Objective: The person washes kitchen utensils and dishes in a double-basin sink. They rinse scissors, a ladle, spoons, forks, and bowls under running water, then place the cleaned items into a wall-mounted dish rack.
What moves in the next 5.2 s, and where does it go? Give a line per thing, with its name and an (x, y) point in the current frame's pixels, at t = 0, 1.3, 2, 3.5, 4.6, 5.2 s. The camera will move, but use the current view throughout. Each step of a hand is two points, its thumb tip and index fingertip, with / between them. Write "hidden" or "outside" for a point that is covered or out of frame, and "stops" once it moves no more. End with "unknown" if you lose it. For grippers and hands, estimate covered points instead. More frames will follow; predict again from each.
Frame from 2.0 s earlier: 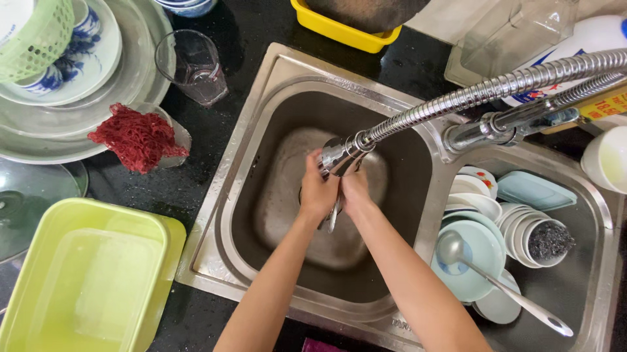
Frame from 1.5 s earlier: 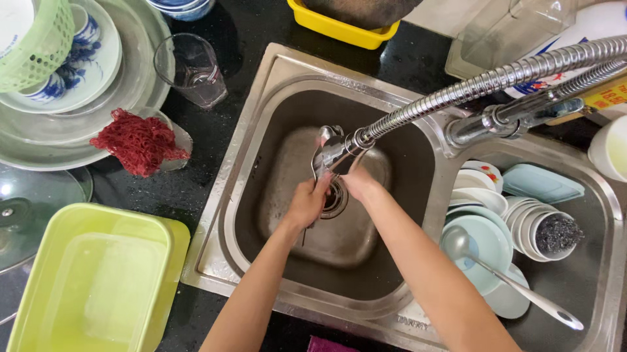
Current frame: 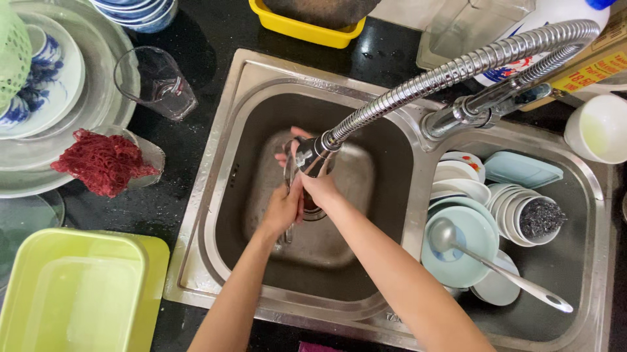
bunch of metal spoons: (291, 176) (347, 201) (348, 231) (375, 266) (382, 252) (394, 272)
bunch of metal forks: (289, 200) (338, 210) (336, 260) (358, 298) (328, 283) (327, 302)
chrome faucet lever: (529, 97) (520, 98) (504, 135) stops
left hand: (300, 179)/(303, 198) (346, 219)/(346, 207) (354, 245)/(356, 242) (383, 263)/(372, 270) (356, 274)/(357, 269) (359, 290)/(365, 290)
right hand: (293, 144)/(292, 131) (530, 106)/(538, 91) (396, 226)/(393, 218) (396, 238)/(397, 204) (393, 255)/(385, 234) (404, 258)/(390, 242)

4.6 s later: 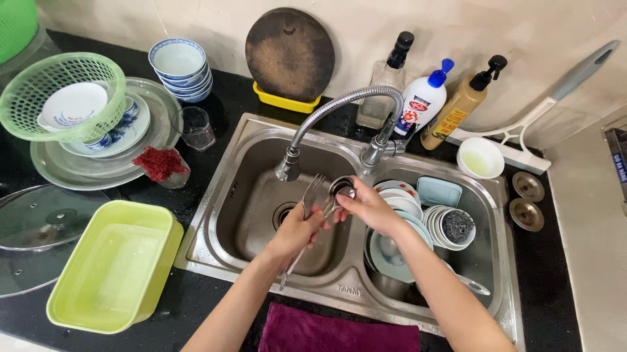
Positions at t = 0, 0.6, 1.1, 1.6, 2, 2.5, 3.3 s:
bunch of metal spoons: (335, 198) (333, 189) (350, 204) (372, 224) hidden hidden hidden
bunch of metal forks: (304, 223) (299, 212) (274, 195) (299, 185) (377, 147) hidden hidden
left hand: (320, 214)/(322, 214) (316, 201)/(320, 205) (291, 196)/(296, 194) (319, 186)/(313, 184) (372, 165)/(356, 164) unknown
right hand: (340, 197)/(337, 189) (335, 176)/(331, 175) (357, 186)/(352, 179) (398, 191)/(391, 173) unknown

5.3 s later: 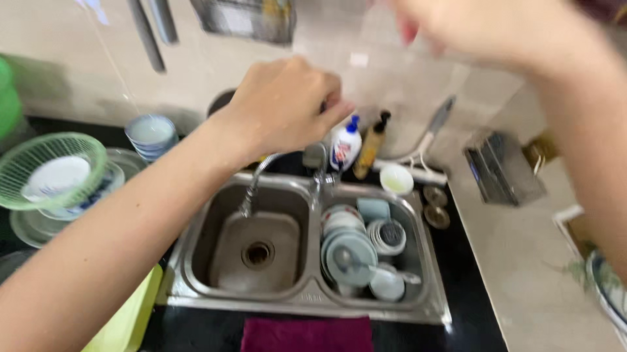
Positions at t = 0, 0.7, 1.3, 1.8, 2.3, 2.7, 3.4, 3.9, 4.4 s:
steel ladle: (374, 268) (390, 254) (391, 234) (309, 220) (291, 201) (304, 205) (279, 217) (279, 234) (267, 203)
chrome faucet lever: hidden (340, 153) (340, 153) (340, 153) (346, 148) (338, 146) (326, 137) stops
left hand: (349, 105)/(328, 105) (304, 239)/(302, 243) (308, 225)/(306, 208) (278, 222)/(277, 223) (266, 208)/(267, 206) (267, 213)/(267, 212) (265, 206)/(264, 205) (272, 212)/(272, 209) (285, 190)/(280, 193)
right hand: (405, 5)/(411, 33) (376, 256)/(378, 254) (382, 226)/(379, 223) (346, 178)/(350, 174) (353, 144)/(352, 153) (349, 143)/(349, 151) (303, 226)/(298, 236) (287, 230)/(288, 224) (295, 188)/(293, 188)

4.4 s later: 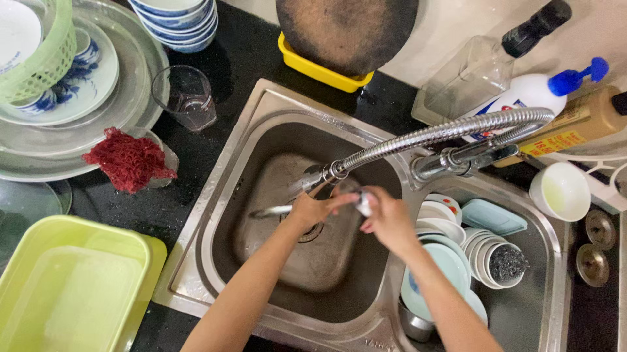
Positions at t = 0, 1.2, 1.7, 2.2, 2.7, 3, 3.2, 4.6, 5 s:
steel ladle: (313, 205) (267, 189) (281, 184) (301, 219) (337, 281) (423, 347) outside hidden hidden
chrome faucet lever: (502, 154) (502, 154) (502, 154) (496, 168) (492, 194) stops
left hand: (352, 197)/(341, 192) (240, 164)/(203, 152) (305, 190)/(300, 180) (320, 219)/(324, 215) (346, 269)/(355, 267) outside/(346, 328) outside/(325, 324) unknown
right hand: (370, 197)/(364, 190) (310, 198)/(304, 197) (348, 204)/(349, 196) (509, 153)/(515, 150) (401, 300)/(406, 274) (473, 350)/(480, 326) outside unknown

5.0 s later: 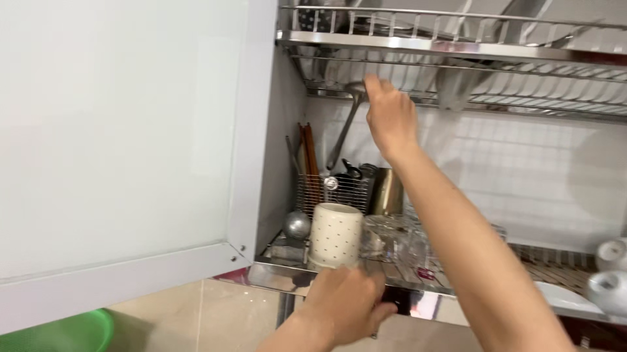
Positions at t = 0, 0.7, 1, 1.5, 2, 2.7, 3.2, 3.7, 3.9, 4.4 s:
steel ladle: (346, 127) (338, 160) (338, 160) hidden hidden hidden hidden hidden hidden hidden
left hand: (392, 311)/(368, 297) outside/(378, 351) outside outside outside outside outside outside outside outside
right hand: (382, 101)/(372, 85) (364, 166)/(363, 157) (384, 299)/(385, 298) outside outside outside outside outside outside outside

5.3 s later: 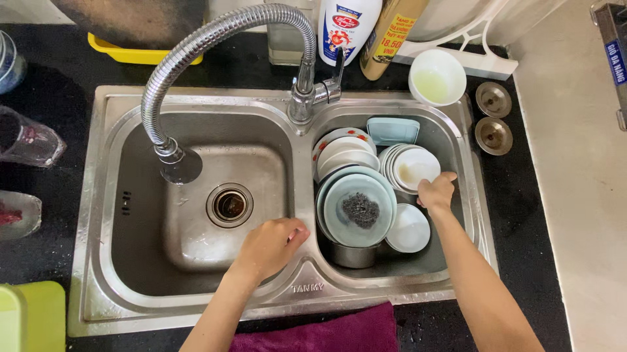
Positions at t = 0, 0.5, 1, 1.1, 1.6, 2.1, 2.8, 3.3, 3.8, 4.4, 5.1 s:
small white bowl: (416, 169) (350, 182) (237, 214) (233, 209) (224, 198) (219, 198) (194, 191) (201, 199) (201, 203) (185, 191) (205, 198)
chrome faucet lever: (338, 70) (338, 70) (346, 81) (354, 76) (362, 71) (361, 73) (354, 65) stops
left hand: (305, 233)/(303, 236) (292, 211)/(292, 200) (205, 206)/(229, 210) (198, 203)/(222, 205) (187, 193)/(212, 195) (181, 193)/(208, 195) (172, 192)/(188, 197) (177, 196)/(190, 194) (192, 201)/(201, 202) (194, 199)/(205, 201) (181, 189)/(194, 202)
right hand: (426, 183)/(439, 179) (372, 192)/(379, 173) (350, 75)/(358, 82) (353, 65)/(356, 78) (360, 60)/(362, 84) (358, 60)/(357, 83) (221, 218)/(196, 206) (223, 210)/(220, 206) (207, 221)/(188, 200) (177, 186)/(189, 177) (203, 167)/(203, 178)

